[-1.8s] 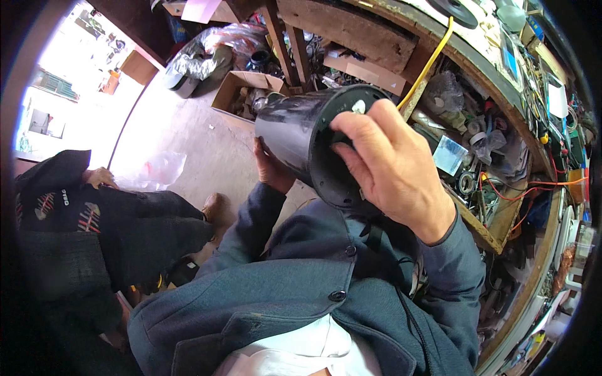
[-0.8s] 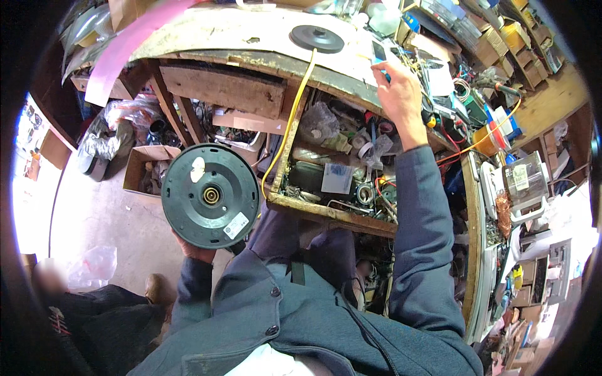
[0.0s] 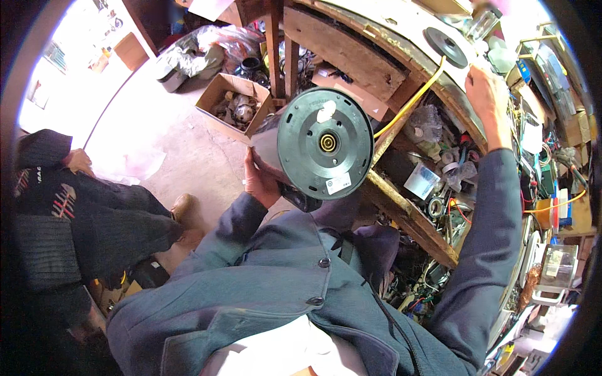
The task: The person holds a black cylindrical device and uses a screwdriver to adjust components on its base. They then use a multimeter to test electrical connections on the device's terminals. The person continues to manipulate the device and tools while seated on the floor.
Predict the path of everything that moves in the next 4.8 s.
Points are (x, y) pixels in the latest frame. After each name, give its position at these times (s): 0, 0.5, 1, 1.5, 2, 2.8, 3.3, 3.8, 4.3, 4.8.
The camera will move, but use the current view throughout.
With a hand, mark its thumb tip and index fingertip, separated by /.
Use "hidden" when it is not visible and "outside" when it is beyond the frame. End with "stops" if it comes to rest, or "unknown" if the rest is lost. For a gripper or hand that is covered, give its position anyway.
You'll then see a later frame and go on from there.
black electric kettle: (315, 146) (302, 146) (302, 146) (301, 144) (307, 142) (306, 143) (302, 148) (305, 146) (292, 132) (301, 136)
blue-handled screwdriver: hidden hidden (346, 125) (353, 116) (363, 104) (347, 101) (339, 104) (353, 99) (328, 113) (345, 108)
left hand: (246, 147)/(281, 142) (248, 145)/(284, 138) (249, 144)/(284, 139) (252, 144)/(286, 141) (252, 144)/(298, 145) (252, 145)/(299, 150) (252, 145)/(296, 147) (252, 146)/(291, 145) (245, 144)/(287, 143) (251, 143)/(293, 144)
right hand: (470, 78)/(469, 75) (326, 136)/(322, 128) (328, 131)/(327, 123) (329, 129)/(330, 123) (341, 100)/(345, 82) (324, 99)/(331, 83) (312, 106)/(320, 88) (322, 98)/(341, 77) (322, 121)/(315, 74) (331, 114)/(332, 72)

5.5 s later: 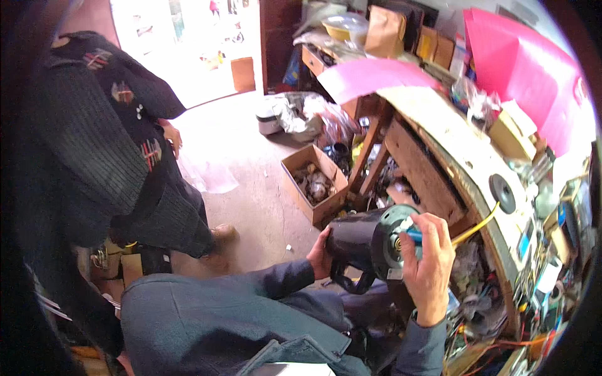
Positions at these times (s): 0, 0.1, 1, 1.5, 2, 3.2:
blue-handled screwdriver: (413, 236) (408, 232) (400, 233) (407, 235) (413, 235) (416, 238)
left hand: (327, 224)/(353, 231) (324, 222)/(351, 229) (317, 220)/(341, 221) (316, 217)/(344, 225) (317, 220)/(343, 229) (324, 219)/(346, 226)
right hand: (405, 233)/(416, 214) (405, 234)/(410, 216) (403, 237)/(399, 223) (401, 239)/(408, 226) (406, 236)/(412, 222) (409, 243)/(415, 229)

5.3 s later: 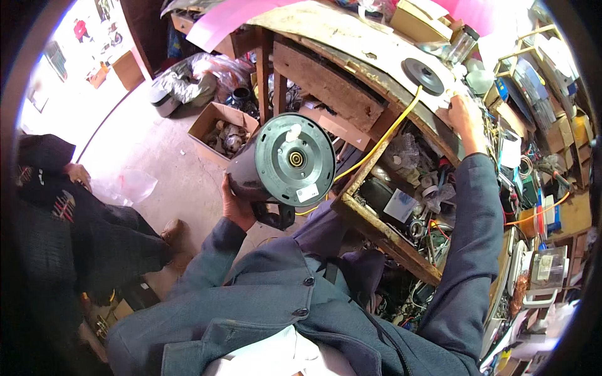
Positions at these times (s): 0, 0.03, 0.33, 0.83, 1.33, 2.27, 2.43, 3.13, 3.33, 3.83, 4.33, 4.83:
black electric kettle: (284, 164) (284, 164) (283, 164) (288, 168) (298, 175) (295, 171) (293, 172) (291, 161) (292, 163) (292, 166) (294, 172) (293, 173)
blue-handled screwdriver: hidden hidden hidden hidden hidden hidden hidden (350, 139) (355, 148) (341, 153) (332, 147) (333, 141)
left hand: (224, 176)/(255, 171) (223, 176)/(255, 171) (222, 175)/(254, 168) (228, 174)/(262, 169) (236, 172)/(268, 167) (237, 173)/(267, 171) (237, 173)/(267, 171) (231, 174)/(266, 170) (231, 173)/(264, 170) (231, 175)/(264, 170) (232, 176)/(265, 176) (235, 173)/(264, 167)
right hand: (451, 106)/(454, 99) (454, 104)/(454, 98) (441, 89)/(444, 89) (320, 150)/(322, 139) (330, 153)/(333, 146) (330, 153)/(335, 155) (331, 156)/(334, 157) (353, 147)/(344, 130) (342, 155)/(344, 135) (331, 162)/(332, 145) (331, 157)/(326, 140) (329, 144)/(331, 132)

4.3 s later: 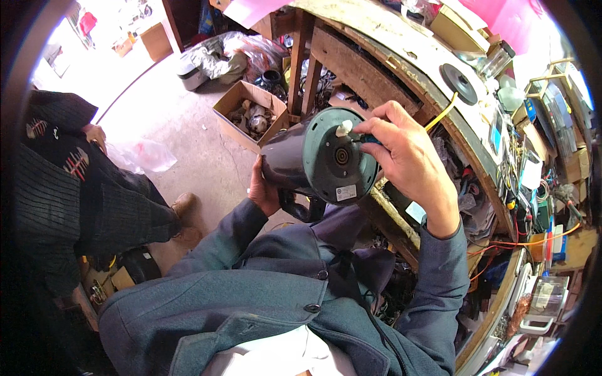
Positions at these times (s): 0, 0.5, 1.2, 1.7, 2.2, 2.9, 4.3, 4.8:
blue-handled screwdriver: (370, 139) (371, 133) (374, 138) (376, 135) (370, 140) (377, 144) (378, 150) (377, 141)
right hand: (367, 149)/(365, 130) (366, 135)/(370, 124) (365, 136)/(371, 125) (367, 140)/(372, 127) (362, 145)/(368, 132) (367, 147)/(371, 134) (380, 158)/(378, 144) (366, 147)/(373, 130)

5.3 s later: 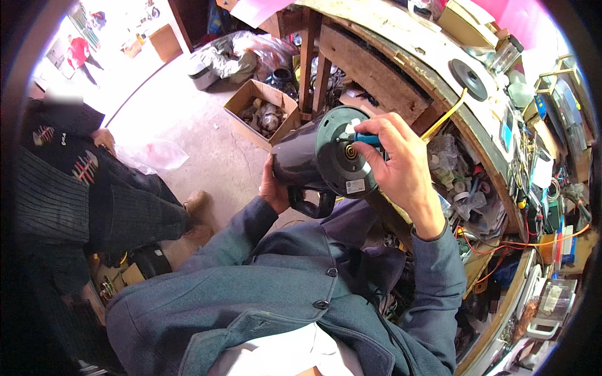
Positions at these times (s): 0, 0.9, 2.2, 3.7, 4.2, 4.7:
black electric kettle: (325, 157) (323, 162) (322, 155) (323, 152) (326, 151) (312, 122)
blue-handled screwdriver: (367, 139) (357, 146) (371, 171) (370, 167) (376, 165) (428, 164)
left hand: (265, 153)/(299, 159) (266, 156)/(299, 162) (264, 156)/(298, 159) (266, 147)/(294, 150) (266, 142)/(293, 143) (247, 125)/(272, 119)
right hand: (357, 146)/(362, 130) (351, 152)/(353, 137) (359, 174)/(372, 164) (367, 174)/(368, 157) (369, 171)/(371, 156) (418, 166)/(425, 156)

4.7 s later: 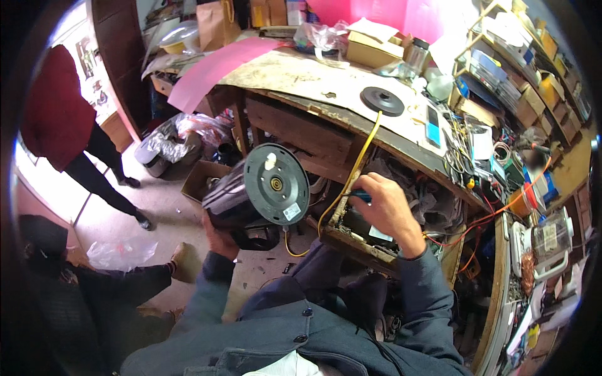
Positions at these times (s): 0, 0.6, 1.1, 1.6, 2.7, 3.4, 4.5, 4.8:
black electric kettle: (257, 191) (276, 137) (340, 119) (364, 121) (321, 145) (267, 141) (281, 169) (265, 165)
blue-handled screwdriver: (360, 195) hidden hidden hidden (388, 252) stops
red and black multimeter probes: hidden hidden hidden (434, 252) (432, 233) (408, 199) (364, 189) (364, 189)
left hand: (202, 209)/(222, 197) (208, 163)/(232, 152) (260, 130)/(267, 114) (290, 155)/(297, 141) (302, 147)/(276, 112) (205, 134)/(205, 133) (230, 163)/(228, 171) (218, 165)/(221, 172)
right hand: (353, 200)/(356, 189) (331, 227)/(331, 214) (313, 182)/(319, 181) (315, 171)/(323, 172) (428, 251)/(435, 245) (414, 191)/(411, 184) (363, 176)/(359, 178) (349, 174)/(345, 176)

